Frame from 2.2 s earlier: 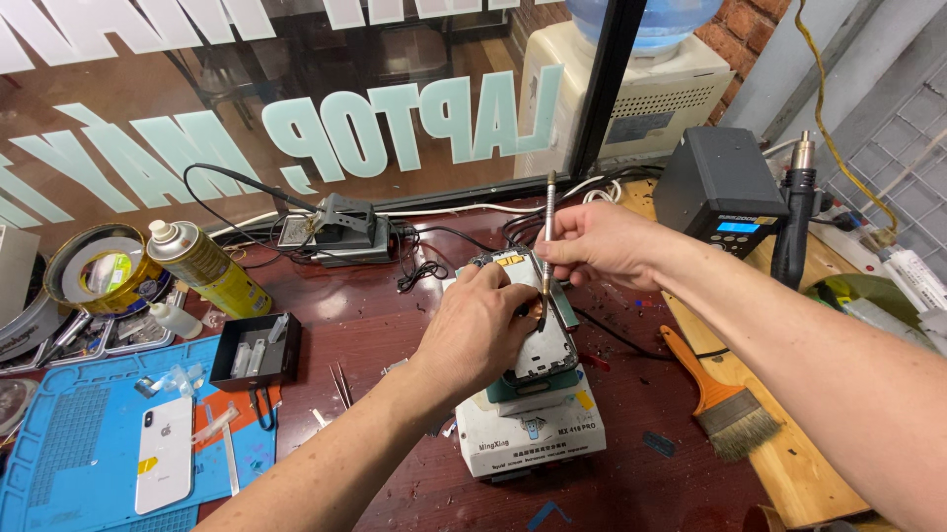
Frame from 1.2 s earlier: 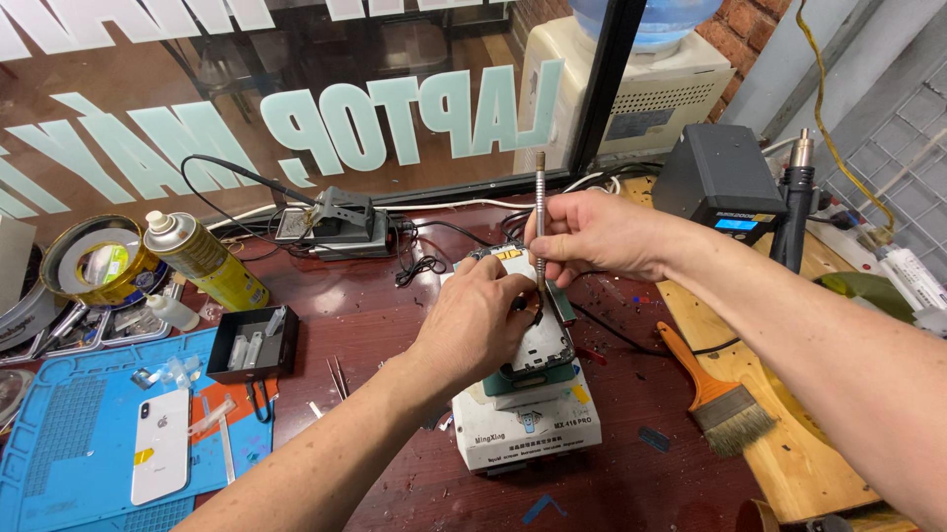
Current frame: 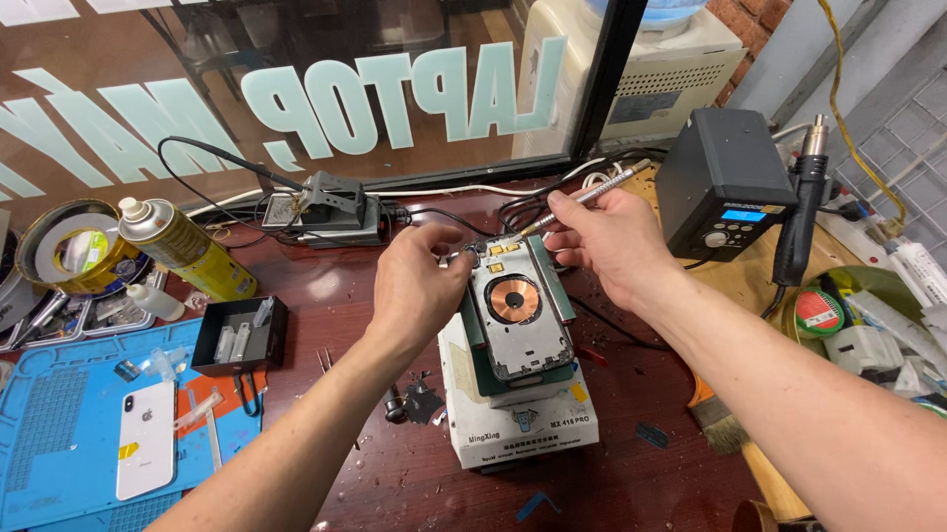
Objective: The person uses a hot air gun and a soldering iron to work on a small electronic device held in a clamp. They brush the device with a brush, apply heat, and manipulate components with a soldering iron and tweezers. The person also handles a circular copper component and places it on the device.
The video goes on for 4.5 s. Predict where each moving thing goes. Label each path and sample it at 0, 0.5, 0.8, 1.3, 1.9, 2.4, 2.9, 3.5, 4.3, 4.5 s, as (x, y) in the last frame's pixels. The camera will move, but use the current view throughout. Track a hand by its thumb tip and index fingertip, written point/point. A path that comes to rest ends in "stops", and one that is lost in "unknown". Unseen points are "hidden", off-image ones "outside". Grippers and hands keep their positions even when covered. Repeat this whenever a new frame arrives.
silver precision craft knife: (570, 205) (555, 205) (560, 207) (560, 204) (535, 184) (529, 185) (526, 188) (522, 174) stops
left hand: (466, 257)/(456, 237) (471, 257)/(473, 246) (475, 258)/(477, 254) (478, 256)/(475, 255) (475, 259)/(473, 256) (476, 259)/(466, 253) (475, 256)/(465, 245) (475, 243)/(469, 238) stops
right hand: (556, 198)/(557, 209) (530, 207)/(532, 210) (538, 212)/(538, 214) (538, 210)/(538, 212) (510, 198)/(514, 198) (503, 204)/(504, 208) (503, 205)/(504, 208) (497, 200)/(499, 204) (504, 192)/(506, 198) (505, 189)/(506, 195)

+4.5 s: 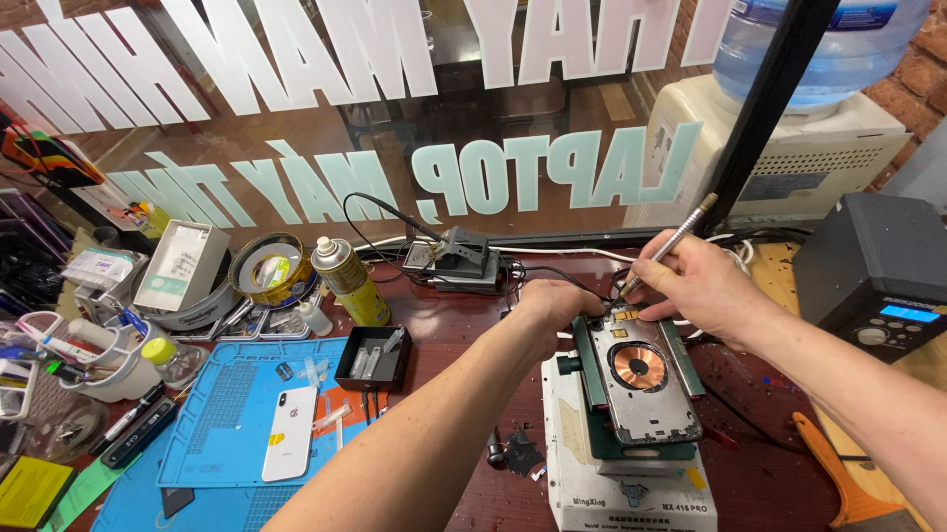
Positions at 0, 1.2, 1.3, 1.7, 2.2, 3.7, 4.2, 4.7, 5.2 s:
silver precision craft knife: (664, 251) (693, 272) (698, 272) (696, 285) (688, 274) (684, 266) (717, 258) (730, 299) (723, 299)
left hand: (601, 309)/(595, 301) (569, 305)/(570, 293) (583, 305)/(584, 305) (584, 309)/(594, 311) (593, 323)/(595, 323) (619, 332)/(612, 345) (619, 333)/(611, 344) (617, 328)/(618, 335) (617, 328)/(617, 335)
right hand: (637, 265)/(637, 269) (663, 280)/(663, 281) (665, 282)/(665, 282) (670, 289)/(669, 290) (656, 279)/(656, 284) (651, 277)/(650, 281) (692, 256)/(692, 261) (716, 290)/(706, 302) (704, 290)/(697, 303)

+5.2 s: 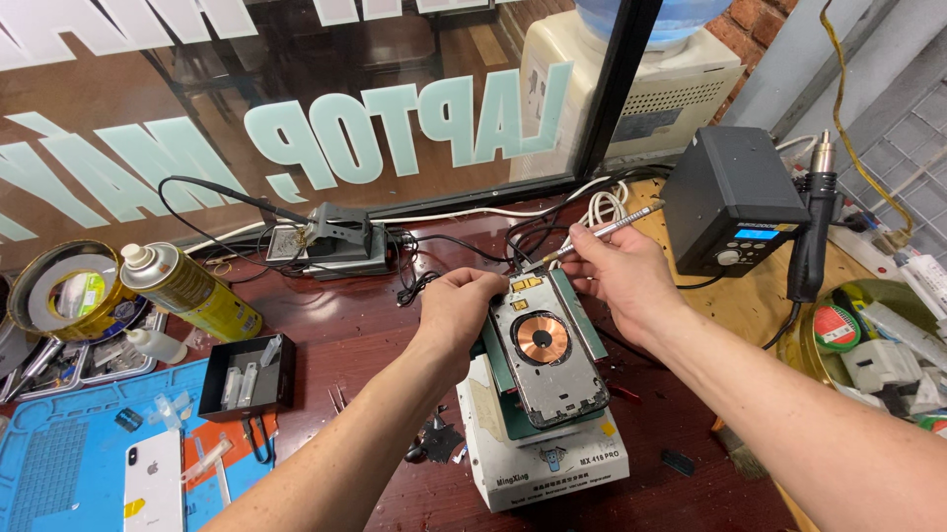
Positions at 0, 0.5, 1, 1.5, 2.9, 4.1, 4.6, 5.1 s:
silver precision craft knife: (595, 236) (617, 240) (611, 244) (604, 245) (559, 256) (573, 259) (576, 257) (562, 279)
left hand: (503, 282)/(505, 287) (502, 284)/(505, 290) (501, 284)/(504, 289) (503, 284)/(504, 289) (483, 309)/(479, 290) (511, 348)/(497, 304) (506, 331)/(493, 302) (508, 332)/(497, 306)
right hand: (578, 231)/(573, 243) (599, 233)/(593, 248) (596, 235)/(591, 245) (590, 236)/(582, 246) (531, 265)/(536, 272) (567, 277)/(572, 289) (584, 227)/(569, 258) (557, 254)/(554, 269)

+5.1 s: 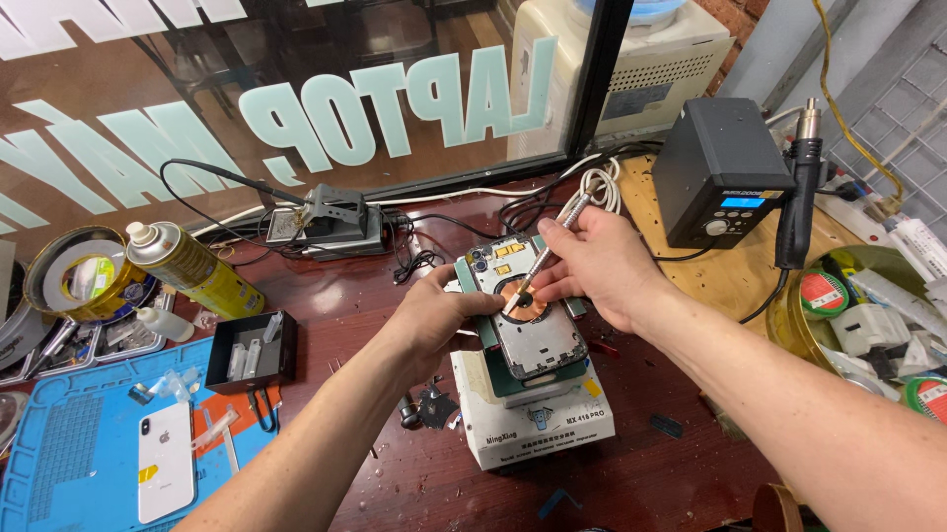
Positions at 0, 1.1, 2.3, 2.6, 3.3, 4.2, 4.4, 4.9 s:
silver precision craft knife: (550, 248) (544, 253) (580, 251) (579, 249) (582, 247) (594, 216) (604, 203) (568, 260)
left hand: (500, 302)/(490, 279) (498, 302)/(489, 283) (498, 302)/(491, 281) (497, 302)/(492, 281) (498, 301)/(493, 281) (511, 318)/(461, 250) (511, 317)/(459, 252) (505, 308)/(443, 248)
right hand: (545, 224)/(543, 239) (538, 230)/(534, 247) (575, 226)/(583, 246) (575, 222)/(581, 243) (573, 231)/(577, 251) (587, 198)/(585, 222) (587, 216)/(575, 225) (540, 288)/(553, 274)

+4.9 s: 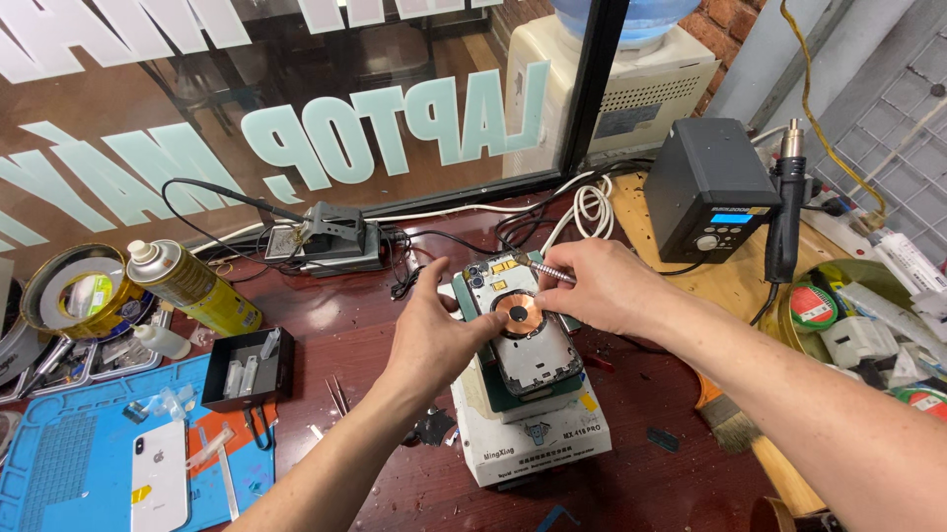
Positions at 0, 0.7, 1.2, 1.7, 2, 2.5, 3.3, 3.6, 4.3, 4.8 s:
silver precision craft knife: (562, 276) (542, 279) (544, 269) (535, 274) (534, 267) (544, 283) (546, 269) stops
left hand: (501, 324)/(439, 265) (508, 329)/(475, 282) (509, 331)/(473, 285) (510, 330)/(474, 285) (510, 329)/(474, 287) (509, 329)/(475, 287) (501, 313)/(468, 282) (522, 301)/(506, 287) (509, 308)/(503, 282) (513, 304)/(509, 286)
right hand: (535, 304)/(548, 290) (524, 301)/(536, 298) (535, 295)/(543, 293) (536, 292)/(536, 279) (535, 285)/(531, 274) (538, 292)/(546, 288) (537, 285)/(544, 287) (536, 286)/(541, 288) (525, 289)/(521, 283) (526, 289)/(516, 283)

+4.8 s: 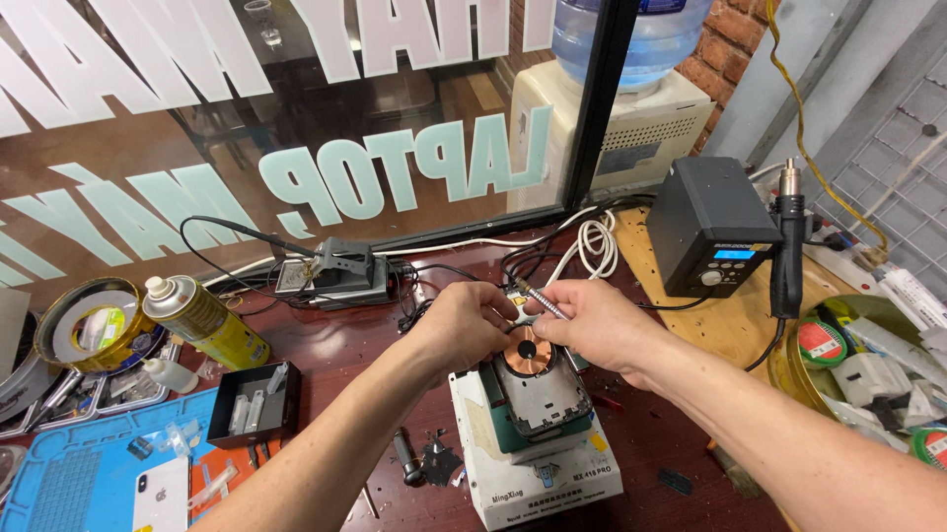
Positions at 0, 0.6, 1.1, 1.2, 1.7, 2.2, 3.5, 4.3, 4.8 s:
silver precision craft knife: (549, 306) (541, 306) (552, 300) (553, 300) (527, 260) (370, 364) (355, 465) (325, 470) (325, 470)
thin roll of amber tape: hidden hidden hidden hidden hidden hidden hidden (13, 464) (148, 338)
left hand: (521, 341)/(517, 323) (514, 343)/(508, 326) (499, 344)/(503, 326) (497, 346)/(500, 330) (495, 287)/(495, 298) (340, 312)/(347, 337) (34, 530)/outside (11, 472)/outside (108, 326)/(118, 339)
right hand: (533, 326)/(524, 320) (532, 330)/(537, 322) (537, 321)/(541, 319) (536, 323)/(545, 321) (524, 275)/(513, 265) (389, 335)/(393, 330) (365, 454)/(374, 436) (334, 423)/(342, 417) (323, 371)/(325, 366)

